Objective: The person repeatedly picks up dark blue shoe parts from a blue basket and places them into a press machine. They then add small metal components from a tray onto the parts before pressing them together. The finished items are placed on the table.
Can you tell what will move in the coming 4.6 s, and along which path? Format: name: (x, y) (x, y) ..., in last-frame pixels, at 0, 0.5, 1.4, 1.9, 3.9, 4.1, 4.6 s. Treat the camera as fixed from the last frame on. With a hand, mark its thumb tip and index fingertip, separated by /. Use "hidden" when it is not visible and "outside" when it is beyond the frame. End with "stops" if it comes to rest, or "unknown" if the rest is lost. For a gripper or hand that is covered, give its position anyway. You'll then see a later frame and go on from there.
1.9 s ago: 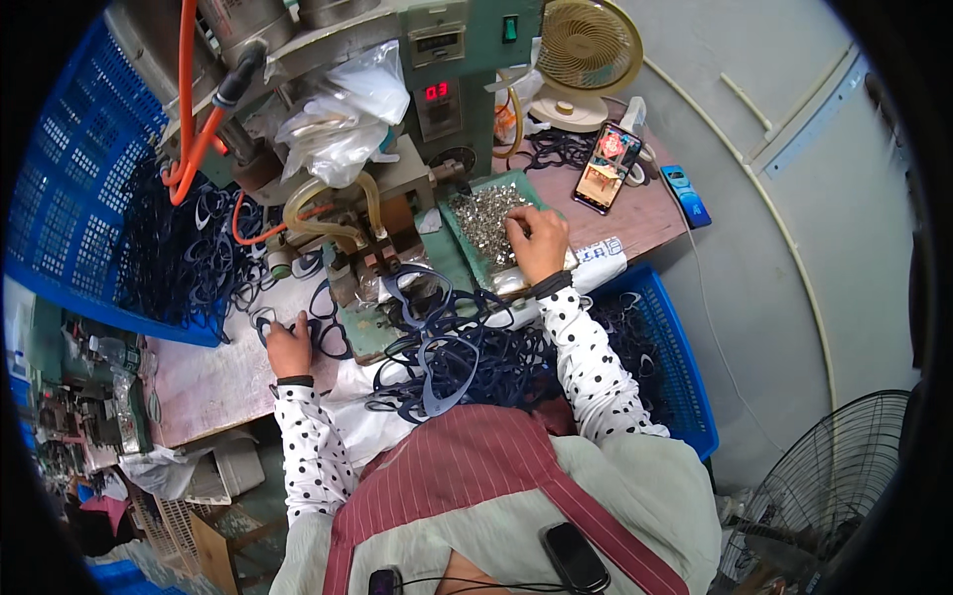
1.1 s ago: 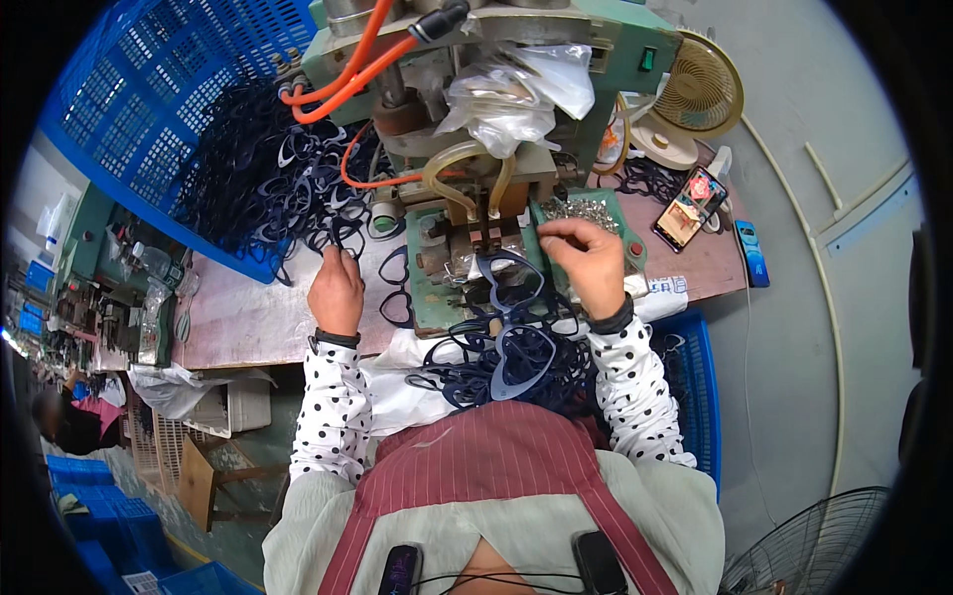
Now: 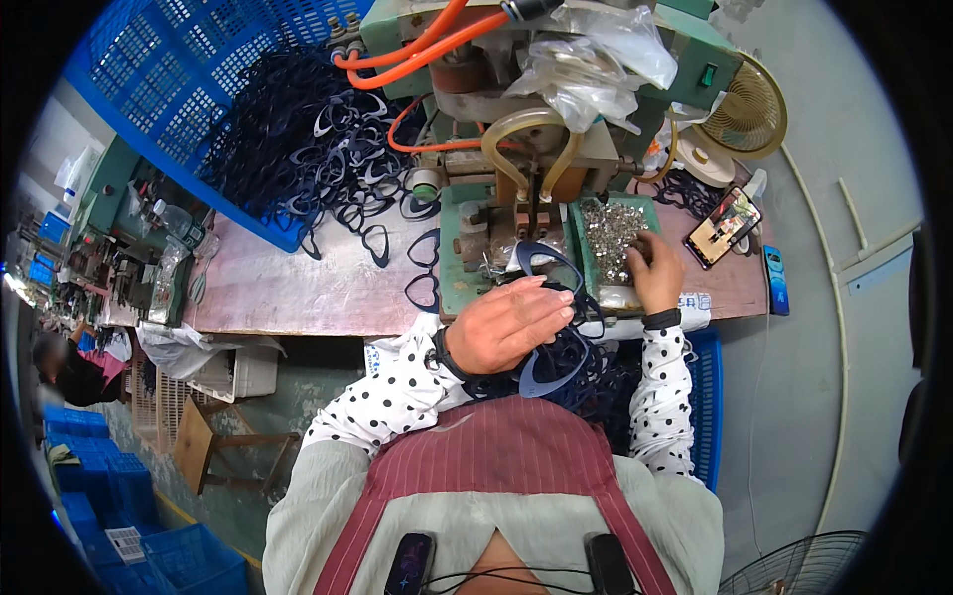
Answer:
navy heart-shaped plastic frame: (424, 271) (424, 271) (478, 291) (545, 327) (527, 321) stops
navy heart-shaped plastic frame: (368, 237) (368, 237) (368, 237) (368, 237) (368, 237) (368, 237) (396, 263)
left hand: (547, 332)/(569, 312) (456, 301)/(456, 285) (471, 285)/(491, 259) (548, 336)/(573, 317) (347, 220)/(335, 215) (351, 212)/(324, 217) (375, 237)/(375, 233)
right hand: (627, 253)/(638, 239) (622, 244)/(624, 242) (582, 243)/(578, 232) (542, 246)/(566, 213) (627, 245)/(629, 244) (627, 242)/(631, 243) (617, 239)/(621, 231)

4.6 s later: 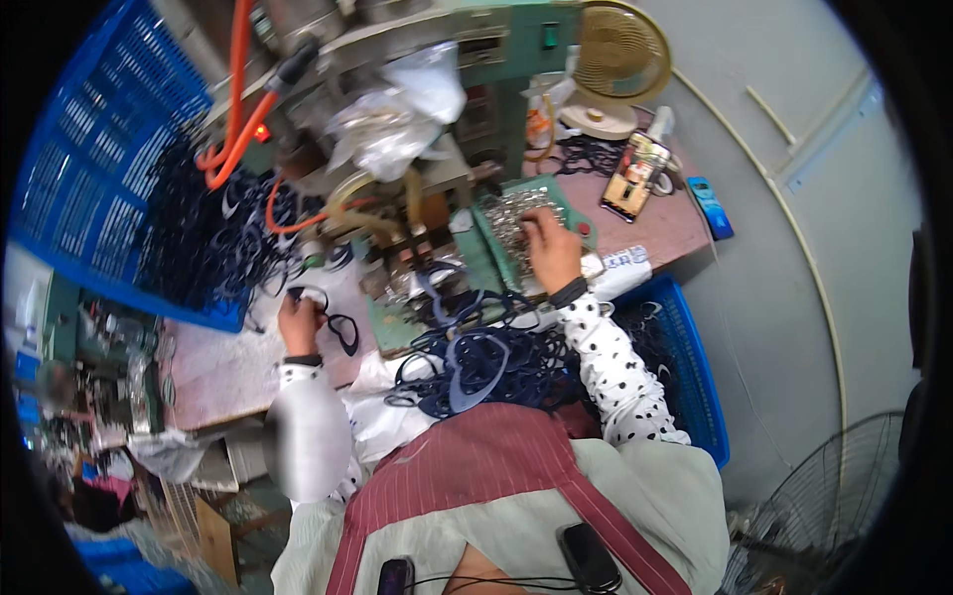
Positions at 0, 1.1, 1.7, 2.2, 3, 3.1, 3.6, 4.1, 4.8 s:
navy heart-shaped plastic frame: (328, 317) (454, 331) (462, 330) stops
large blue plastic basket: (119, 171) (119, 171) (119, 171) (119, 171) (119, 171) (119, 171) (119, 171) (149, 226) (122, 304)
left hand: (306, 296)/(306, 293) (483, 351)/(483, 319) (491, 341)/(481, 316) (334, 269)/(321, 248) (266, 234)/(253, 227) (279, 230)/(267, 224) (234, 239)/(215, 228) (187, 303)/(161, 299) (324, 362)/(284, 354)
right hand: (523, 226)/(525, 218) (496, 221)/(505, 191) (542, 229)/(550, 210) (555, 229)/(563, 229) (596, 240)/(598, 231) (588, 231)/(590, 221) (590, 220)/(595, 213) (567, 212)/(572, 213) (569, 212)/(577, 211)

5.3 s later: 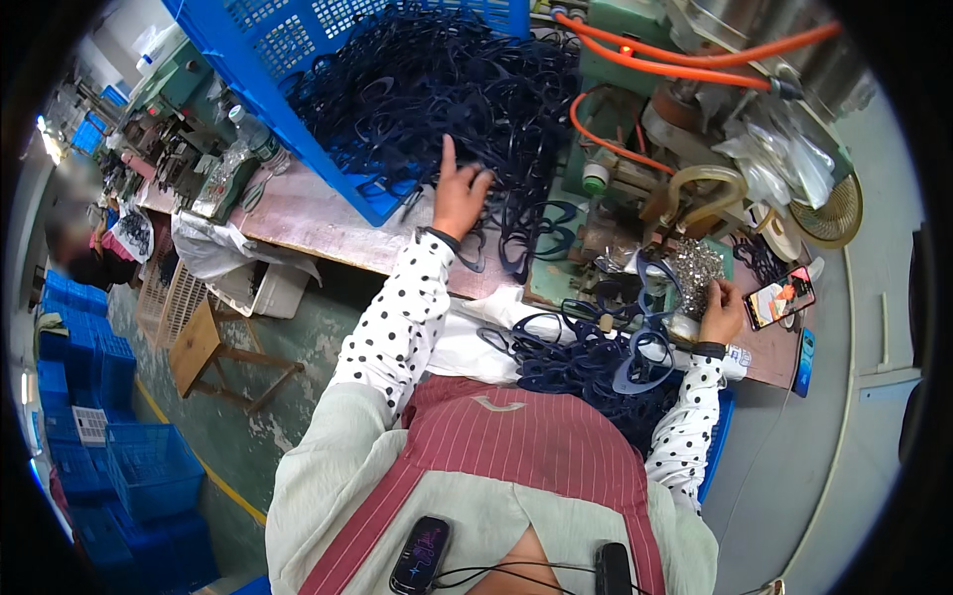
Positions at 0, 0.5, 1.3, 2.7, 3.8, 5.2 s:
navy heart-shaped plastic frame: hidden hidden hidden (481, 255) (589, 168) (477, 291)
bunch of navy plastic frames: (581, 364) (581, 364) (581, 364) (581, 364) (581, 364) (704, 444)
left hand: (488, 176)/(478, 168) (475, 64)/(469, 58) (484, 255)/(463, 241) (487, 226)/(483, 218) (592, 185)/(600, 178) (477, 289)/(482, 286)
right hand: (715, 283)/(718, 283) (708, 283)/(712, 279) (704, 287)/(708, 282) (700, 283)/(702, 278) (651, 262)/(664, 245) (653, 438)/(657, 441)

